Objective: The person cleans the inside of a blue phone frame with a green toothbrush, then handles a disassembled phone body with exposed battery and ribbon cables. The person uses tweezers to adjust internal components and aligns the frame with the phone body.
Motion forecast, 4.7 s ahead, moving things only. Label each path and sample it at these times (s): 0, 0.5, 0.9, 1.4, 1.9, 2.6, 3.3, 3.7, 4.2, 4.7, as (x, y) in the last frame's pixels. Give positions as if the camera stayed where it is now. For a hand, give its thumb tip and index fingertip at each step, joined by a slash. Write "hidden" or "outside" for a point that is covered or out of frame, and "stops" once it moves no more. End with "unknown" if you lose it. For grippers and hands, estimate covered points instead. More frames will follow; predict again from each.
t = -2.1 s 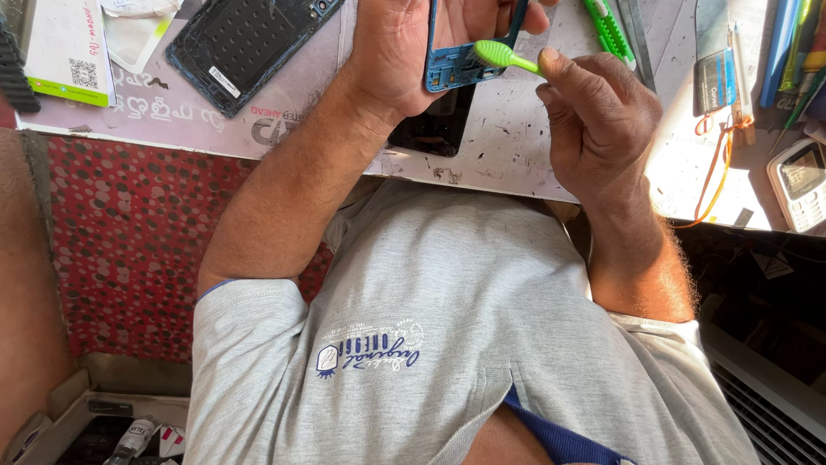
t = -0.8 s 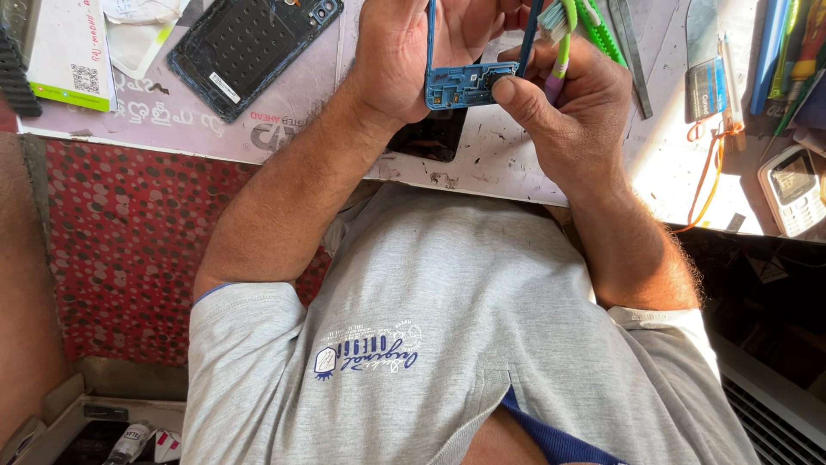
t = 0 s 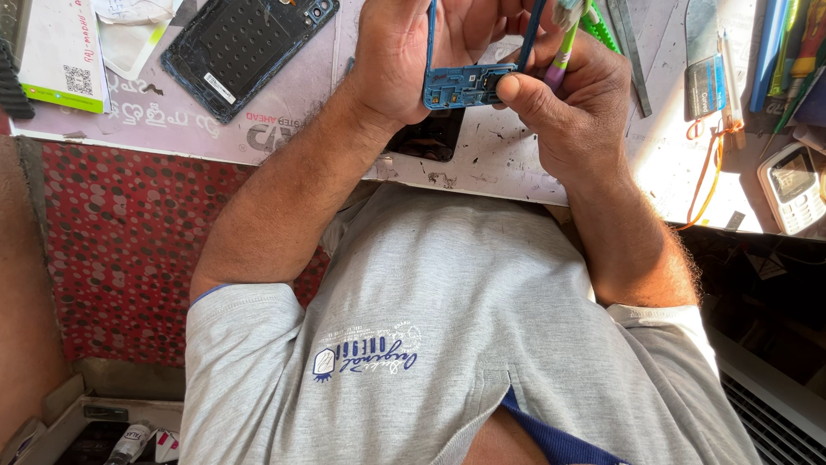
blue phone frame: (481, 36) (473, 31) (478, 34) (478, 31) (482, 37) (452, 68) (465, 73) (469, 68) (459, 85) (467, 79)
green toothbrush: (565, 52) (572, 45) (584, 55) (570, 51) (541, 62) (527, 71) (593, 19) (550, 23) (565, 22) (560, 32)
left hand: outside outside outside/(525, 9) outside outside/(522, 4) outside/(511, 11) outside outside outside outside
right hand: (510, 87)/(516, 87) (532, 81)/(528, 59) (568, 77)/(562, 40) (553, 70)/(548, 45) (518, 76)/(531, 59) (500, 84)/(506, 74) (578, 47)/(588, 2) (533, 47)/(539, 8) (549, 41)/(553, 10) (560, 25)/outside

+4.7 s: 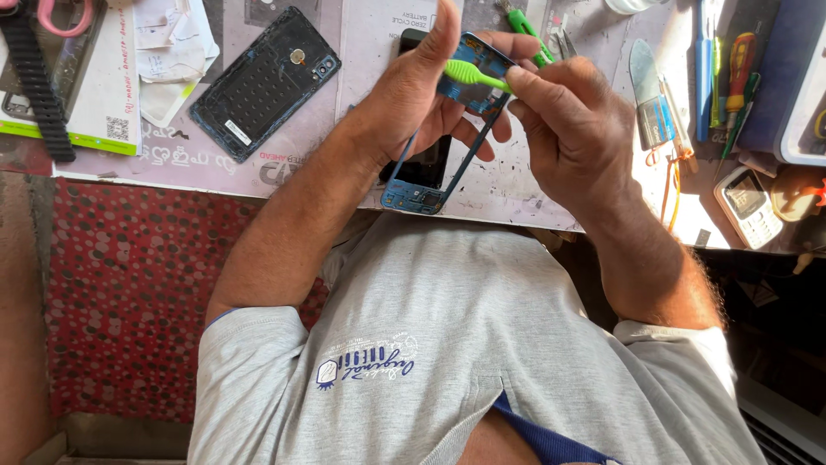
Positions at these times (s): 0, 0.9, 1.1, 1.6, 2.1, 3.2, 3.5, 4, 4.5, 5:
green toothbrush: (519, 89) (555, 100) (551, 109) (542, 118) (544, 74) (544, 104) (548, 100) (571, 89) (575, 84) (564, 85)
left hand: (433, 19)/(533, 47) (447, 35)/(511, 55) (452, 40)/(510, 65) (456, 40)/(513, 59) (470, 10)/(535, 50) (471, 5)/(523, 23) (468, 6)/(524, 25) (465, 4)/(525, 20) (460, 28)/(516, 38) (458, 40)/(512, 54)
right hand: (519, 84)/(519, 63) (552, 108)/(557, 94) (545, 119)/(547, 107) (543, 118)/(545, 101) (546, 81)/(543, 62) (546, 114)/(548, 93) (543, 116)/(543, 96) (557, 106)/(560, 84) (558, 92)/(561, 81) (558, 89)/(563, 74)

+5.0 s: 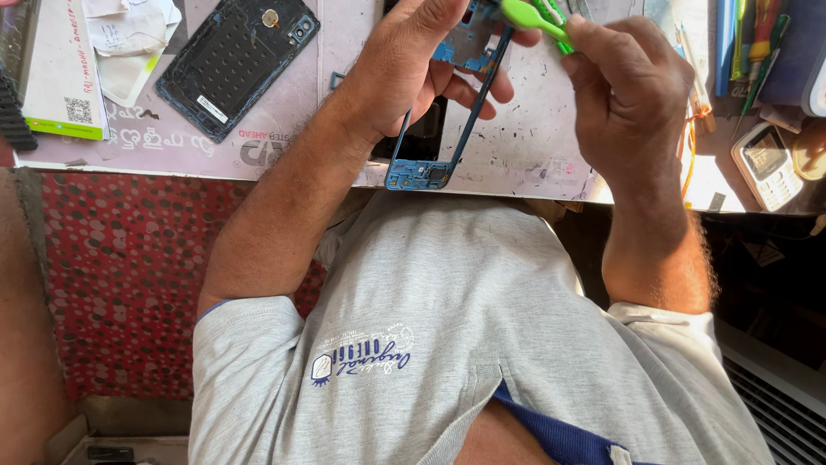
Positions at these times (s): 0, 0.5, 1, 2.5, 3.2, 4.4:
blue phone frame: (447, 93) (449, 88) (464, 76) (566, 17) (565, 43) (540, 31)
green toothbrush: (573, 41) (557, 69) (652, 51) (673, 30) stops
phone body with black screen, battery and ribbon cables: (416, 88) (416, 88) (416, 88) (403, 53) (395, 68) (437, 39)
left hand: outside/(513, 8) outside/(511, 9) outside (452, 7)/outside (429, 51)/outside (433, 28)/outside
right hand: (565, 47)/(571, 29) (552, 82)/(558, 67) (630, 57)/(659, 38) (607, 79)/(578, 4) (600, 84)/(559, 37) (565, 90)/(548, 18)

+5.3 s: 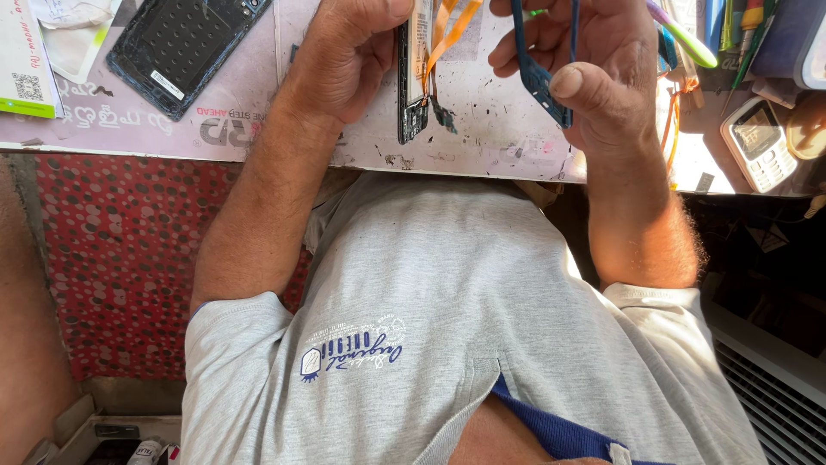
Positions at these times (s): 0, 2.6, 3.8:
blue phone frame: (546, 32) (541, 102) (532, 111)
phone body with black screen, battery and ribbon cables: (416, 45) (385, 58) (341, 23)
left hand: (393, 9)/(407, 13) (311, 17)/(383, 26) outside
right hand: (561, 89)/outside (583, 104)/(602, 83) (542, 158)/(574, 105)

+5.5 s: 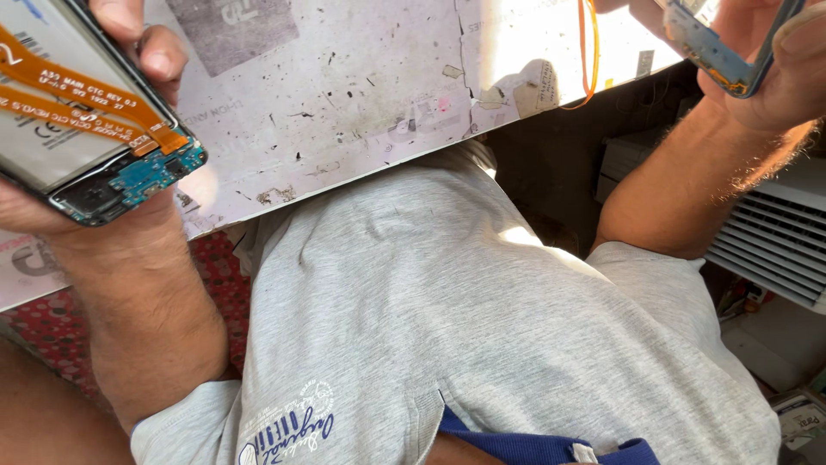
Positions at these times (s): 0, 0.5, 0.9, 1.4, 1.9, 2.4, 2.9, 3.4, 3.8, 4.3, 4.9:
blue phone frame: hidden (409, 76) (380, 69) stops
phone body with black screen, battery and ribbon cables: (58, 97) (42, 88) outside outside outside (125, 64) (188, 60) (206, 54) (191, 68) (175, 48) (215, 46)
left hand: outside/(89, 25) outside/(52, 3) outside outside outside/(48, 1) outside (72, 35)/(175, 11) (98, 43)/(185, 14) (90, 41)/(195, 23) (153, 30)/outside (231, 57)/(239, 5)

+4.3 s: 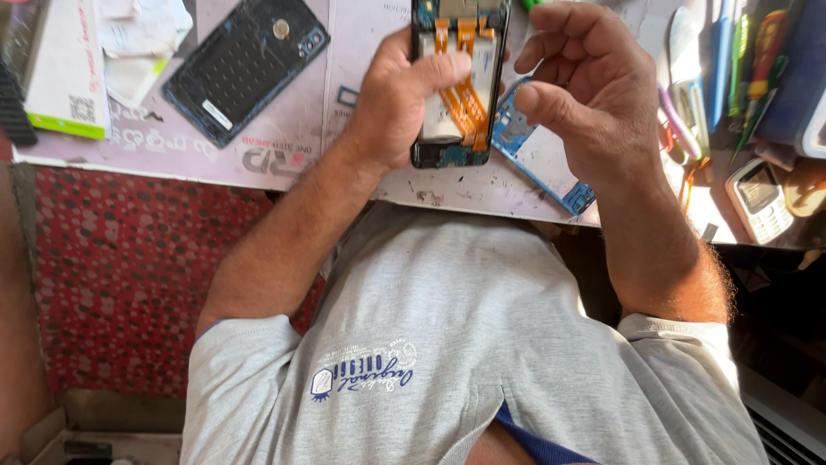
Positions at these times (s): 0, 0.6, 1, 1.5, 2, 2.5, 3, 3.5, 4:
phone body with black screen, battery and ribbon cables: (457, 78) (485, 90) (490, 92) (490, 93) (488, 102) (487, 106) (490, 102) (482, 84) (477, 81)
left hand: (459, 63)/(479, 44) (486, 99)/(504, 76) (478, 64)/(500, 56) (486, 61)/(493, 63) (486, 60)/(495, 68) (486, 62)/(493, 70) (492, 69)/(497, 73) (474, 53)/(489, 49) (476, 49)/(488, 50)
right hand: (524, 101)/(540, 21) (536, 46)/(534, 14) (533, 62)/(540, 39) (525, 70)/(534, 47) (517, 84)/(531, 76) (513, 71)/(525, 73) (528, 52)/(529, 49) (532, 62)/(522, 50) (515, 74)/(508, 48)

